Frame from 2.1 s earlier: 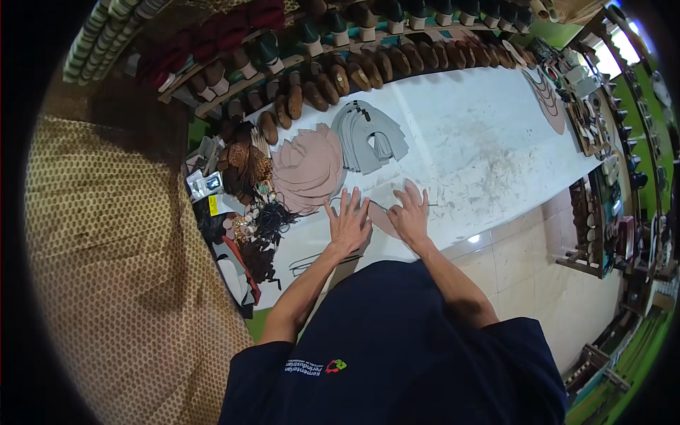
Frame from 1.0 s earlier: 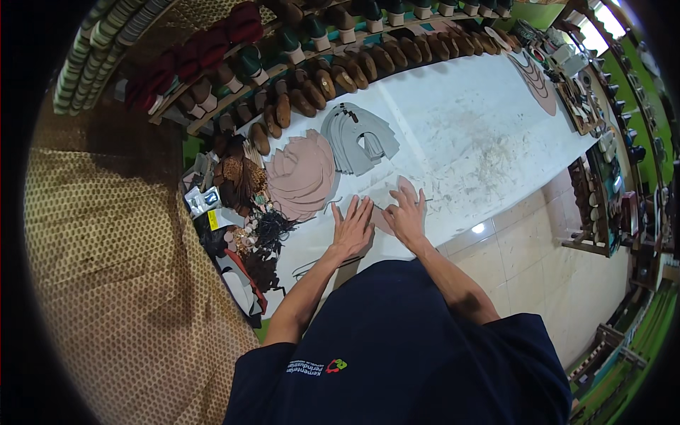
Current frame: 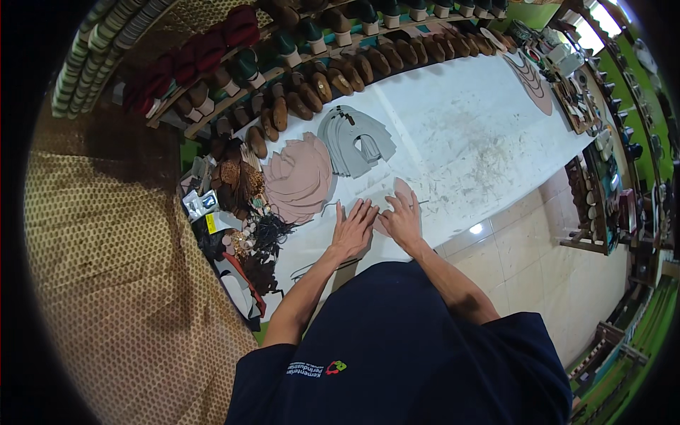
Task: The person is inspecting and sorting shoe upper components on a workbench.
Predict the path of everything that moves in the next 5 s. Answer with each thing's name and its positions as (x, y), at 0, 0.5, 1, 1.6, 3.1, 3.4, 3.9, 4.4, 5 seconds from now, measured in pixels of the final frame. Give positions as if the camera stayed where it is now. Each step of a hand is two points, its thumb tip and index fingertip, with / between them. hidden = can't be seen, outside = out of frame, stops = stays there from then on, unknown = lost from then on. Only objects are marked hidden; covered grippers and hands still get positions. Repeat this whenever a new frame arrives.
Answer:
pink U-shaped shoe upper: (381, 227) (388, 228) (385, 227) (387, 228) (397, 228) (398, 224) stops
thin black trim strip: (379, 214) (385, 216) (384, 216) (386, 217) (395, 218) (395, 213) stops
left hand: (371, 228)/(376, 205) (375, 228)/(377, 206) (375, 228)/(377, 206) (373, 230)/(382, 209) (381, 233)/(381, 212) (380, 233)/(382, 211) (385, 235)/(384, 210) stops
right hand: (382, 217)/(386, 215) (393, 218)/(394, 214) (391, 221)/(393, 219) (392, 217)/(396, 215) (408, 217)/(410, 214) (411, 210)/(413, 206) (407, 207)/(409, 203) (407, 208)/(409, 204) (406, 202)/(408, 198)

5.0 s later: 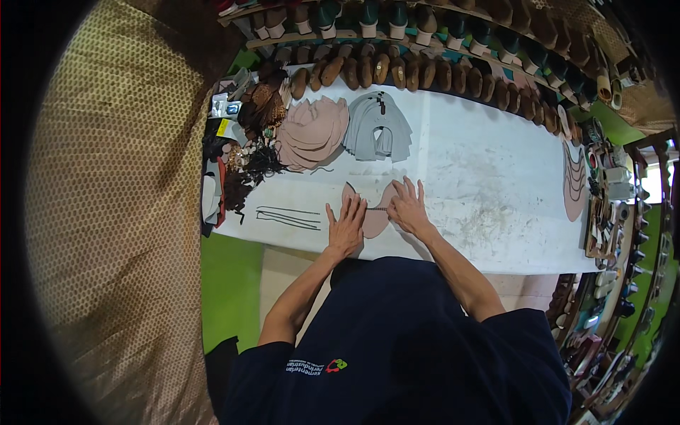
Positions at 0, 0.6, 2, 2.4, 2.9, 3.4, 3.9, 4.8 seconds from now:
pink U-shaped shoe upper: (374, 222) (376, 222) (381, 220) (382, 219) (383, 219) stops
thin black trim strip: (376, 209) (377, 208) (380, 204) (380, 203) (382, 200) stops
left hand: (359, 228)/(364, 202) (364, 230)/(366, 204) (371, 230)/(376, 203) (371, 229)/(380, 204) (373, 228)/(380, 204) (378, 224)/(380, 204) unknown
right hand: (389, 208)/(395, 206) (389, 205)/(394, 203) (386, 196)/(391, 193) (386, 194)/(389, 193) (391, 193)/(393, 190) (394, 203)/(396, 201) (387, 188)/(391, 185) (387, 188)/(391, 186)

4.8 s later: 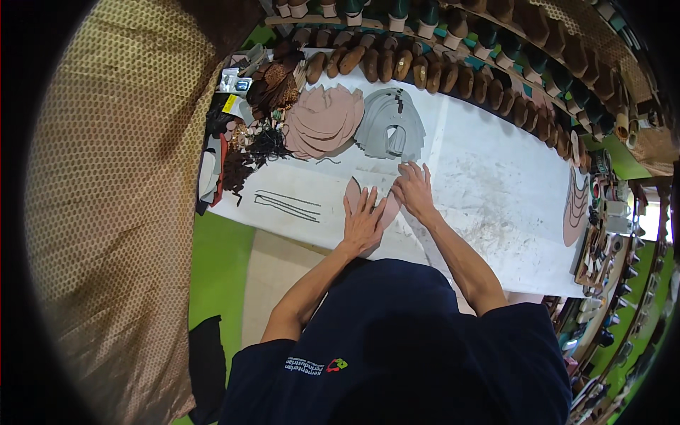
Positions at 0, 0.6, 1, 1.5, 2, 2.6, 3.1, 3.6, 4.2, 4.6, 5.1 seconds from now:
pink U-shaped shoe upper: (388, 214) (389, 213) (389, 213) (389, 212) (390, 213) (389, 212) (388, 212) (375, 221) (373, 220) (367, 220) (358, 211)
thin black trim strip: (388, 194) (389, 193) (388, 192) (388, 192) (389, 192) (389, 192) (388, 192) (375, 207) (374, 207) (368, 204) (362, 196)
left hand: (379, 222)/(386, 198) (380, 222)/(389, 195) (381, 218)/(388, 194) (387, 216)/(389, 191) (387, 214)/(390, 191) (387, 213)/(394, 190) (386, 214)/(393, 190) (361, 216)/(358, 193) (359, 216)/(362, 198) (357, 208)/(360, 188) (353, 198)/(357, 175)
right hand: (393, 188)/(397, 186) (394, 188)/(397, 186) (394, 187)/(401, 186) (396, 188)/(402, 187) (400, 187)/(402, 185) (398, 185)/(401, 183) (398, 184)/(404, 183) (404, 201)/(400, 189) (391, 215)/(387, 199) (377, 221)/(373, 204) (364, 219)/(362, 202)

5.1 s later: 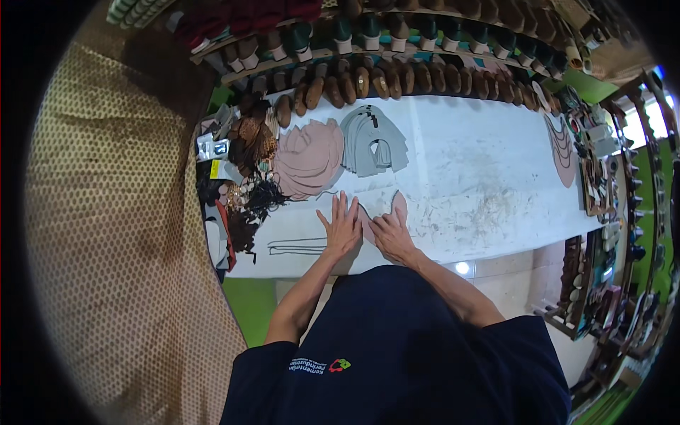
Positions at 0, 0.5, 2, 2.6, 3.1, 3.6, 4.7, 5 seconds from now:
pink U-shaped shoe upper: (369, 231) (366, 225) (374, 231) (379, 232) (445, 241) (529, 259) (565, 206) (566, 195)
thin black trim strip: (368, 216) (364, 211) (373, 221) (378, 222) (449, 231) (533, 252) (568, 199) (568, 187)
left hand: (359, 220)/(356, 198) (360, 221)/(358, 199) (361, 223)/(350, 199) (357, 217)/(352, 215) (422, 218)/(416, 215) (511, 240)/(506, 237) (546, 194)/(543, 193) (545, 182)/(540, 181)
right hand: (376, 235)/(370, 221) (364, 222)/(361, 206) (387, 215)/(391, 202) (404, 216)/(408, 215) (466, 232)/(468, 231) (542, 255)/(544, 253) (575, 200)/(575, 199) (574, 188)/(574, 186)

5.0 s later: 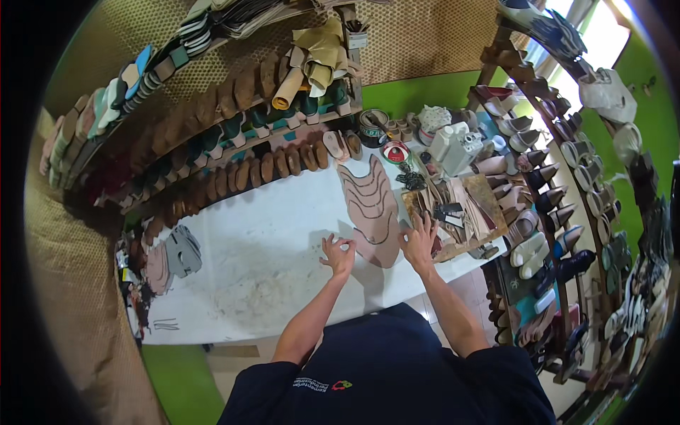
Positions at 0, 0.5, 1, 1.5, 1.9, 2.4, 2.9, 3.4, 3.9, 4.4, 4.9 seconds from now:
pink U-shaped shoe upper: (378, 253) (379, 243) (379, 243) (377, 242) (379, 242) stops
thin black trim strip: (376, 243) (377, 233) stops
left hand: (355, 244)/(352, 244) (351, 231)/(349, 231) (350, 229)/(348, 229) (350, 229)/(342, 222) (370, 249)/(360, 232) (350, 264)/(332, 247) (281, 326)/(257, 318) (232, 362)/(215, 357) (195, 339)/(182, 330) (176, 306)/(167, 296) (179, 285)/(171, 272)
right hand: (401, 236)/(404, 234) (398, 227)/(400, 225) (399, 227)/(401, 226) (392, 236)/(393, 232) (383, 255)/(385, 239) (362, 255)/(359, 243) (285, 311)/(287, 307) (231, 327)/(233, 323) (178, 281)/(180, 277) (169, 272)/(170, 268) (157, 252)/(159, 249)

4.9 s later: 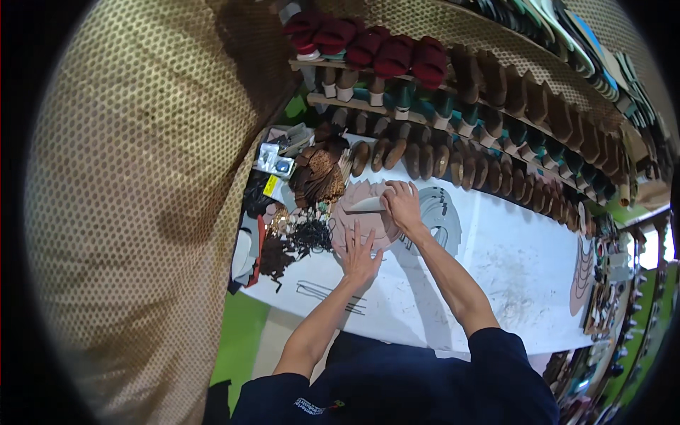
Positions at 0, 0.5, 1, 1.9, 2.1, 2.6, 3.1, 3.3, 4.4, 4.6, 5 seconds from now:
pink U-shaped shoe upper: (367, 204) (424, 152) (409, 301) (411, 314) (411, 314) (411, 314) (411, 314) (411, 314) (406, 304) stops
thin black trim strip: (330, 289) (330, 289) (330, 289) (340, 293) (342, 294) (391, 304) (414, 311) (418, 312) (414, 308) (416, 309) (417, 303)
left hand: (381, 253)/(373, 229) (370, 250)/(373, 231) (352, 289)/(355, 284) (355, 300)/(359, 288) (363, 304)/(366, 294) (370, 302)/(368, 297) (383, 296)/(380, 291) (381, 289)/(380, 285) (379, 285)/(389, 277) stops
right hand: (382, 199)/(385, 195) (434, 173)/(438, 166) (410, 317)/(412, 315) (366, 299)/(368, 296) (368, 297)/(371, 294) (417, 315)/(420, 313) (439, 330)/(441, 331) (441, 333)/(444, 333) (392, 295)/(396, 294) (397, 292)/(400, 292) (399, 279)/(401, 277)

